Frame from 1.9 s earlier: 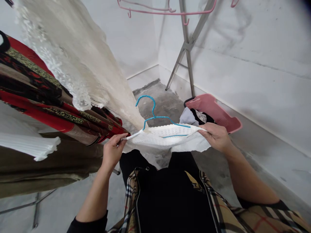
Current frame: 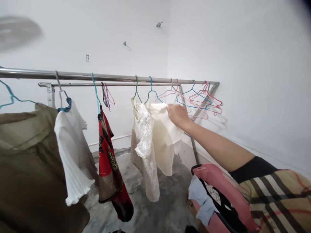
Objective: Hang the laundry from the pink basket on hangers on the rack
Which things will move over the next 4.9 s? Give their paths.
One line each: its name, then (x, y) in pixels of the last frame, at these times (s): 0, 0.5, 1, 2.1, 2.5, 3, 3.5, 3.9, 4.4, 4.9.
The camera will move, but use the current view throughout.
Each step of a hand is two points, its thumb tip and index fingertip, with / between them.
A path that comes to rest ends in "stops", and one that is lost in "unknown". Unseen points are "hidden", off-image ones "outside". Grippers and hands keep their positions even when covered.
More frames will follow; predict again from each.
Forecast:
white knit top: (164, 135) (172, 134) stops
pale pink hanger: (172, 91) (172, 91) (183, 94) (228, 188) (200, 176) (192, 183) (194, 184) (198, 186) (188, 194) (172, 192)
black top with white lace collar: (221, 204) (221, 204) (221, 204) (221, 204) (221, 204) (221, 201) (232, 189) (246, 173) (213, 211) (184, 193)
right hand: (159, 109)/(160, 104) (180, 106)/(182, 104) (186, 109)/(184, 112) (235, 195)/(229, 202) (208, 194)/(207, 197) (201, 179)/(205, 176) unknown

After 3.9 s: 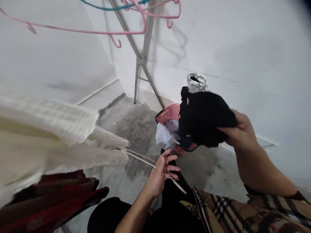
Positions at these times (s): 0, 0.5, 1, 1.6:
pale pink hanger: (153, 165) (128, 226) outside outside
black top with white lace collar: (204, 116) (172, 178) (130, 201) (133, 199)
left hand: (164, 156)/(169, 150) (152, 204)/(151, 179) outside outside/(96, 223)
right hand: (212, 125)/(211, 119) (183, 213)/(169, 207) outside outside/(143, 229)

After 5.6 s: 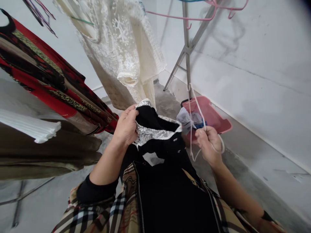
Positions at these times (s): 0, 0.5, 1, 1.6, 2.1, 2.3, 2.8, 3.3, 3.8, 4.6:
pale pink hanger: hidden (184, 115) (190, 102) (194, 137) (166, 135) (167, 132) (172, 121) (158, 122) (153, 126) (150, 128)
black top with white lace collar: (158, 135) (163, 141) (163, 134) (144, 139) (150, 137) (157, 139) (158, 136) (155, 134) (156, 137) (154, 139)
left hand: (141, 114)/(141, 110) (155, 126)/(159, 123) (144, 125)/(145, 120) (143, 120)/(143, 124) (160, 134)/(158, 138) (156, 132)/(156, 132) (154, 126)/(153, 128) (132, 124)/(133, 120) (131, 133)/(130, 124) (124, 139)/(124, 130)

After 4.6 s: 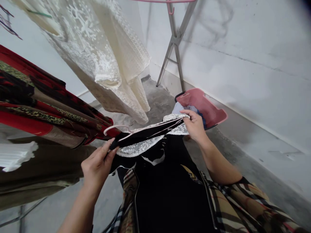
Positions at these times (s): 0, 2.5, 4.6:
pale pink hanger: (143, 131) (203, 28) outside
black top with white lace collar: (148, 142) (201, 101) (150, 40)
pink hanger: (157, 1) (157, 1) (193, 108)
left hand: (115, 148)/(115, 139) (132, 143)/(129, 134) (144, 141)/(138, 129)
right hand: (184, 118)/(179, 112) (256, 48)/(257, 49) (215, 120)/(210, 121)

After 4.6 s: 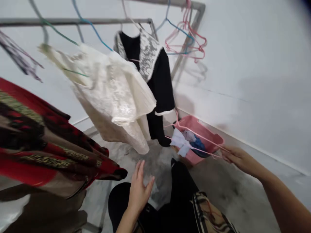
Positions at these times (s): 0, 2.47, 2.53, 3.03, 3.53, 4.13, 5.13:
pink hanger: (197, 137) (202, 181) (204, 182) (208, 193) (216, 202) (220, 203) (206, 162)
light lavender garment: hidden (190, 160) (193, 162) (198, 170) (197, 172) (194, 168) (193, 166)
left hand: (151, 177)/(144, 162) (186, 166)/(187, 174) (187, 167)/(188, 176) (189, 178)/(188, 185) (189, 164)/(185, 161) (184, 163)/(184, 161) (193, 175)/(194, 175)
right hand: (220, 150)/(214, 150) (194, 187)/(198, 184) (195, 187)/(201, 184) (212, 203)/(202, 195) (219, 208)/(199, 203) (237, 205)/(226, 211) (202, 169)/(205, 171)

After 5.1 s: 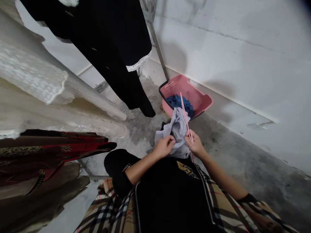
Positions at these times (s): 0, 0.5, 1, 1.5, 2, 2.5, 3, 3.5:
pink hanger: (188, 129) (193, 131) (217, 131) (215, 151) (190, 153) (190, 144) (200, 138) (197, 130)
light lavender garment: (175, 135) (178, 133) (178, 135) (168, 144) (167, 148) (164, 142) (170, 146) (165, 137)
left hand: (175, 142)/(176, 141) (171, 125)/(165, 119) (154, 124)/(158, 125) (150, 139)/(153, 139) (157, 145)/(159, 142) (152, 151)/(147, 140) (154, 147)/(160, 138) (140, 148)/(147, 137)
right hand: (183, 137)/(186, 138) (189, 146)/(193, 146) (211, 149)/(215, 148) (221, 155)/(224, 163) (191, 153)/(192, 160) (195, 146)/(191, 152) (203, 133)/(202, 129) (181, 145)/(183, 143)

